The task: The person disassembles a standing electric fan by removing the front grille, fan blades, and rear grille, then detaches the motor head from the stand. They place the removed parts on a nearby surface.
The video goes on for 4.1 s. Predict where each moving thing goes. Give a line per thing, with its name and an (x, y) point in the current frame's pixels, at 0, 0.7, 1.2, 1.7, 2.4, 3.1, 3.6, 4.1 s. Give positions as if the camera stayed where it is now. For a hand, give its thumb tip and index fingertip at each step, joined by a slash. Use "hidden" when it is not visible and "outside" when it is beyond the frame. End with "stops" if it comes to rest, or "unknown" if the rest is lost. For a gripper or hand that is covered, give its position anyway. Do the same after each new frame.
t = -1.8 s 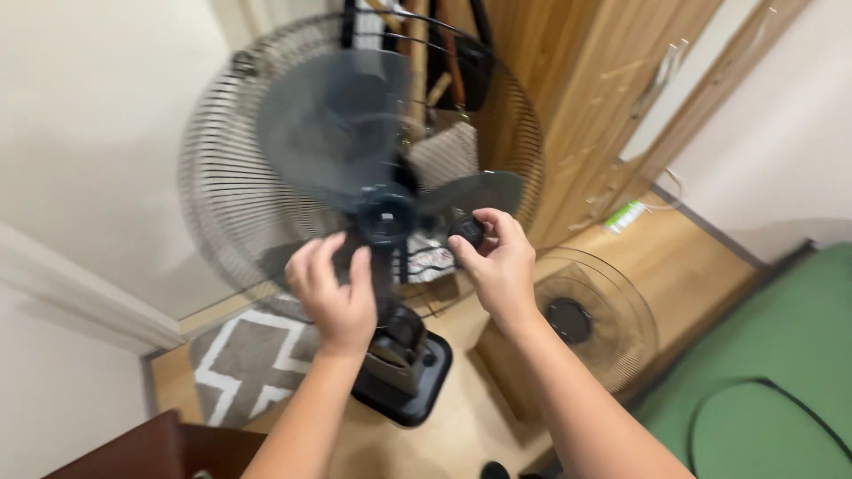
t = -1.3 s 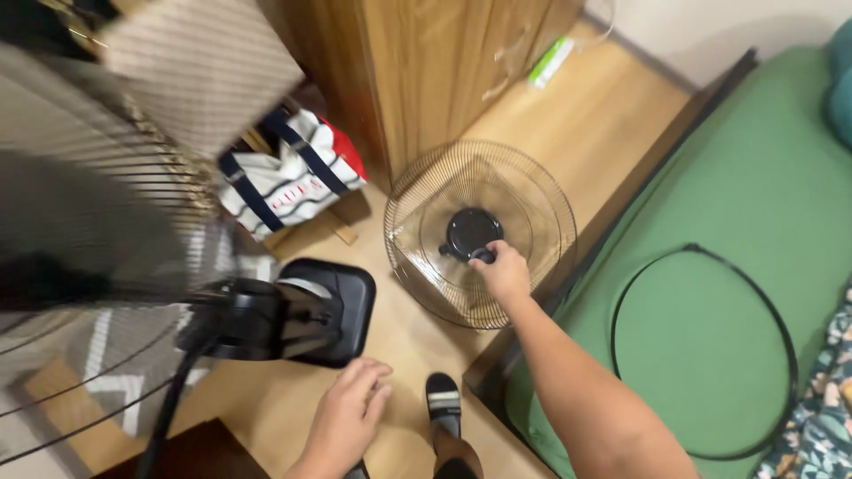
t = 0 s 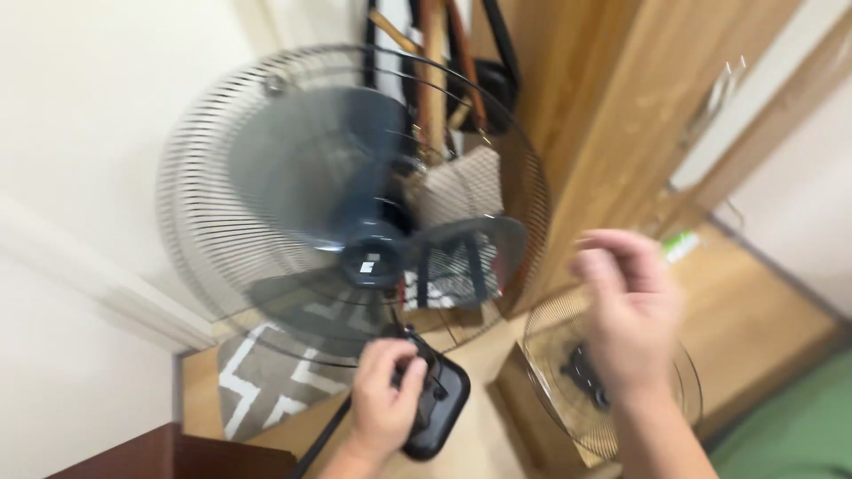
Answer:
gray three-blade fan propeller: (371, 262) (386, 239) (386, 250) (385, 271) (436, 291) (669, 322) (590, 372) (586, 379)
left hand: (419, 360)/(411, 349) (341, 289)/(329, 263) (339, 286)/(331, 270) (336, 306)/(325, 289) (399, 298)/(383, 286) (536, 333)/(536, 295) (530, 457)/(532, 441) (526, 457)/(527, 445)
right hand: (592, 259)/(593, 244) (360, 274)/(385, 244) (358, 275)/(388, 252) (360, 292)/(388, 266) (492, 309)/(512, 298) (712, 364)/(720, 369) (618, 403)/(620, 408) (604, 417)/(610, 415)

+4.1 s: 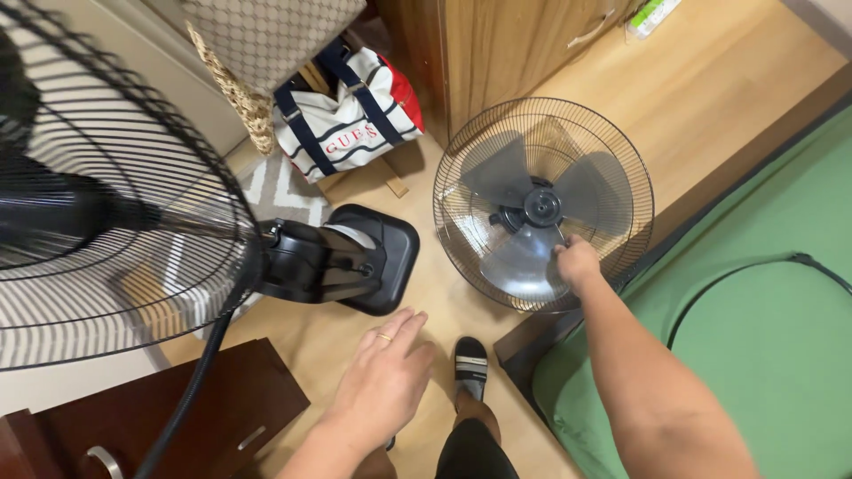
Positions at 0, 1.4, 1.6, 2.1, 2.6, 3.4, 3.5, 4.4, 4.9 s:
gray three-blade fan propeller: (542, 206) (543, 227) stops
black wire rear grille: (87, 200) (23, 105) (31, 100) (44, 93) (108, 85) (159, 65) (154, 58) (153, 53) (167, 56)
right hand: (557, 248)/(566, 241) outside outside outside outside/(33, 210) outside outside outside outside

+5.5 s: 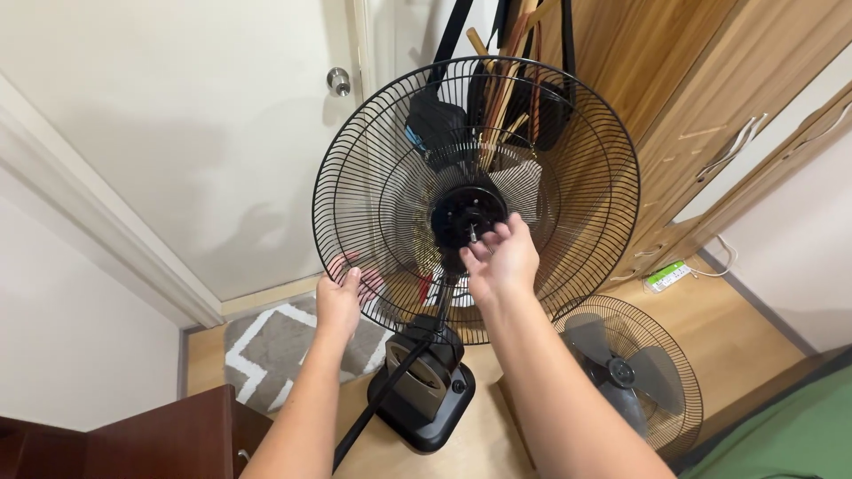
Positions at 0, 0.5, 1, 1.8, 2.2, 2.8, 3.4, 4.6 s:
black grille lock nut: (471, 226) (475, 231) (473, 240) (652, 285) (611, 360) (604, 359) hidden hidden
black wire rear grille: (474, 205) (477, 206) (477, 206) (423, 196) (405, 255) (387, 276) (416, 215) (543, 260)
left hand: (356, 269)/(363, 269) (356, 268)/(365, 260) (356, 268)/(363, 259) (386, 296)/(376, 283) (367, 316)/(363, 308) (355, 323)/(353, 313) (336, 302)/(330, 291) (355, 302)/(374, 288)
right hand: (518, 212)/(489, 218) (499, 228)/(455, 247) (493, 218)/(458, 232) (669, 284)/(660, 280) (599, 368)/(618, 359) (598, 367)/(616, 352) (628, 196)/(600, 190) (706, 233)/(687, 240)

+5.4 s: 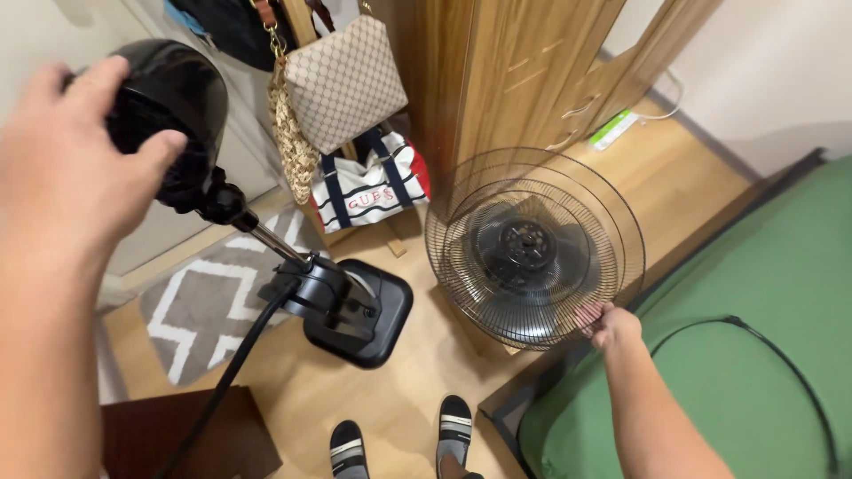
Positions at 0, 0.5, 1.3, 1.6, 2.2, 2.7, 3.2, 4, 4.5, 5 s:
black wire rear grille: (531, 245) (535, 256) (529, 253) (529, 251) (527, 248) (517, 272) stops
black fan stand with motor: (306, 279) (316, 279) (321, 280) (308, 284) (298, 283) (292, 277) (282, 279) (300, 285) (313, 283) (315, 287)
left hand: (175, 143)/(108, 67) (173, 148)/(119, 83) (171, 150)/(113, 85) (155, 145)/(87, 72) (251, 233)/(205, 211) (247, 209)/(215, 191) (253, 240)/(245, 220) (291, 274)/(279, 276) (296, 285)/(281, 283) (295, 287)/(278, 282)
right hand: (608, 304)/(592, 296) (591, 318)/(582, 310) (586, 301)/(582, 306) (590, 291)/(584, 303) (577, 253)/(592, 250) (361, 276)/(370, 259) (364, 273)/(371, 264) (369, 287)/(364, 291) (343, 266)/(326, 275) (374, 271)/(367, 273)

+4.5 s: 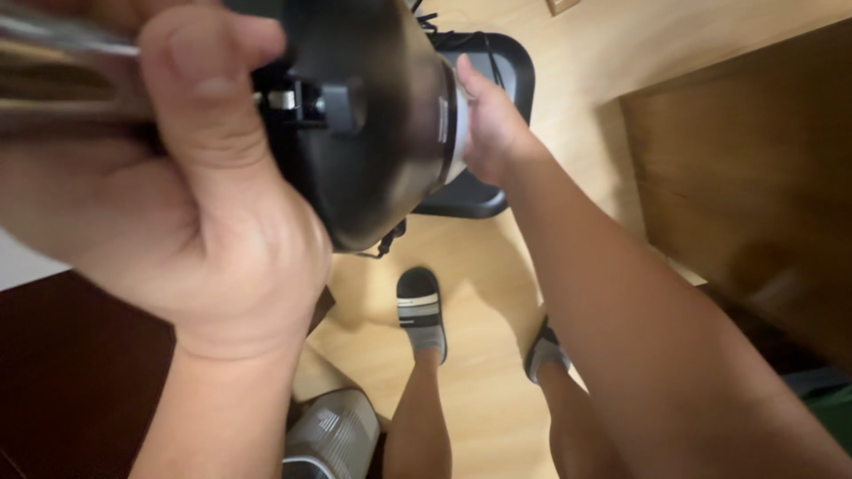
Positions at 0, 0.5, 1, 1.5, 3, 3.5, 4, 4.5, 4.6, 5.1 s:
black fan stand with motor: (339, 113) (337, 136) (325, 150) (273, 189) (273, 189) (273, 189) (273, 189) (273, 189) (273, 189) (284, 212)
white plastic water tank: (459, 126) (491, 143) (533, 206) hidden outside outside outside stops
black corrugated hose: (126, 107) (126, 107) (126, 107) (126, 107) (126, 107) (126, 107) (126, 107) (126, 107) (126, 107) outside
left hand: (201, 126)/(124, 96) (201, 137)/(106, 88) (239, 111)/(192, 100) (405, 337)/(423, 269) outside outside outside (326, 418)/(266, 328) (66, 434)/outside outside
right hand: (459, 59)/(410, 75) (533, 89)/(508, 91) (561, 170)/(545, 163) unknown

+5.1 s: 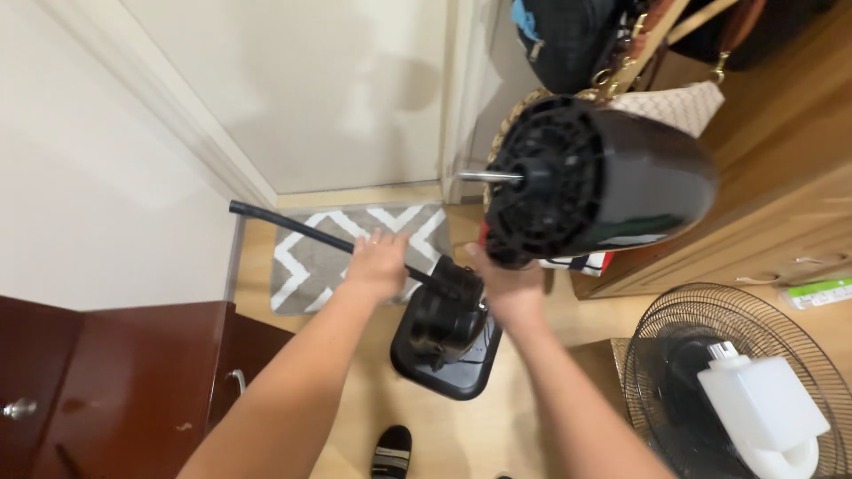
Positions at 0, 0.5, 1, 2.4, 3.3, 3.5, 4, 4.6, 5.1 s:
black fan stand with motor: (466, 293) (473, 295) (488, 316) (476, 298) (463, 280) (464, 284) (460, 284) (468, 291) (468, 291)
black corrugated hose: (326, 239) (319, 263) (298, 356) (484, 410) (501, 392) (487, 407) (452, 449) (584, 399) (702, 373)
left hand: (400, 267)/(405, 236) (433, 305)/(444, 279) (450, 351)/(453, 321) (500, 382)/(469, 344) (457, 322)/(459, 296) (456, 315)/(458, 296) (459, 325)/(453, 292) (589, 426)/(583, 407) (664, 438)/(636, 401)
right hand: (469, 247)/(479, 243) (481, 273)/(486, 270) (503, 304)/(501, 292) (479, 258)/(487, 248) (464, 299)/(470, 317) (466, 301)/(477, 314) (477, 328)/(466, 347) (670, 308)/(640, 316) outside/(716, 453)

